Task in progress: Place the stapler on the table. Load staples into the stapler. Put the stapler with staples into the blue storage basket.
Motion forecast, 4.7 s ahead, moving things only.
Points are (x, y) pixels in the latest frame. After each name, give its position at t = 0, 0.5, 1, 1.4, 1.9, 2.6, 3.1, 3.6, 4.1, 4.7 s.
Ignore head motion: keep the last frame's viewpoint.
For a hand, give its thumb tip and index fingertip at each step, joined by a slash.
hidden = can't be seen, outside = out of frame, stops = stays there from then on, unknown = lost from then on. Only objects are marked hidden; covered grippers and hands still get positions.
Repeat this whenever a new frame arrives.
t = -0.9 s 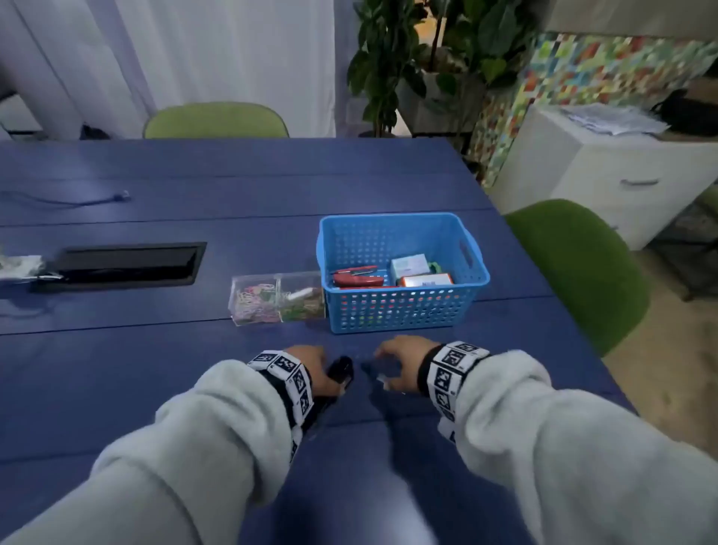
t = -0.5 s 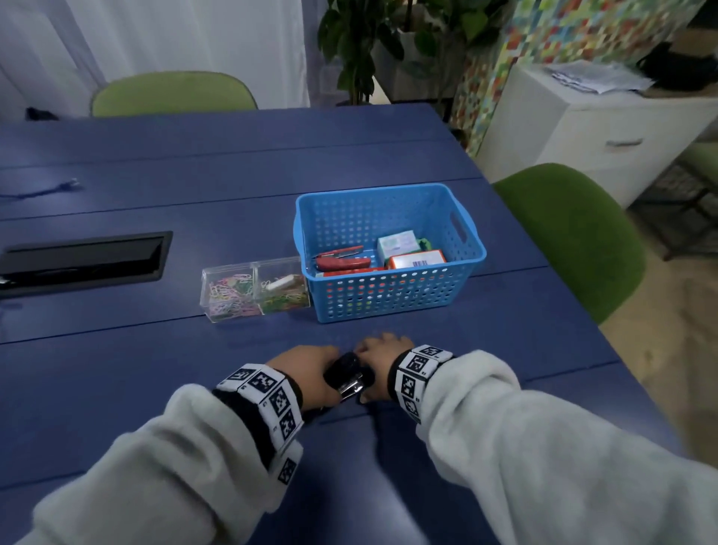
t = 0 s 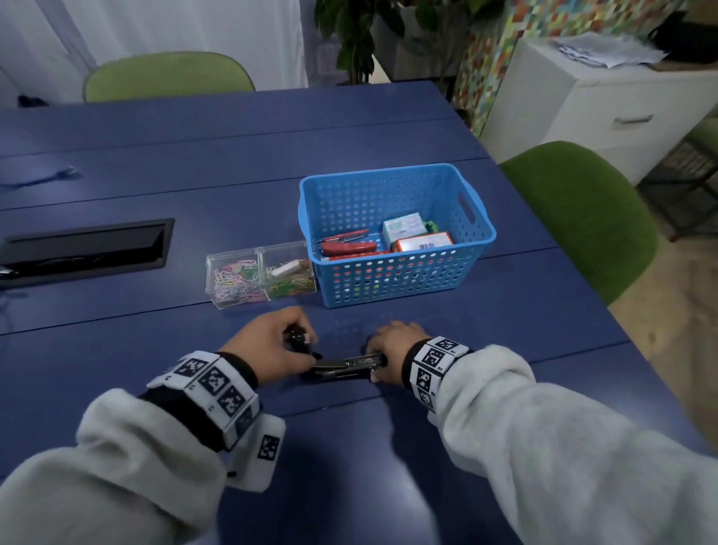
black stapler: (331, 364) (333, 371) (345, 369) (346, 369) (348, 372) (346, 372) (341, 370) (330, 371) (352, 348) (381, 334)
silver strip of staples: hidden hidden hidden (419, 365) (371, 364) (366, 364) (360, 365) (368, 363) (383, 339) hidden
left hand: (311, 362)/(310, 344) (310, 395)/(318, 353) (316, 383)/(346, 351) (317, 384)/(344, 353) (325, 386)/(354, 356) (325, 387)/(354, 356) (325, 389)/(340, 347) (290, 396)/(288, 366) (320, 355)/(317, 329) (381, 353)/(373, 323)
right hand: (370, 377)/(366, 355) (370, 378)/(368, 357) (407, 367)/(413, 346) (419, 370)/(431, 370) (377, 363)/(372, 362) (373, 362)/(367, 359) (371, 363)/(366, 359) (380, 370)/(379, 355) (387, 346)/(394, 335) (373, 350)/(382, 336)

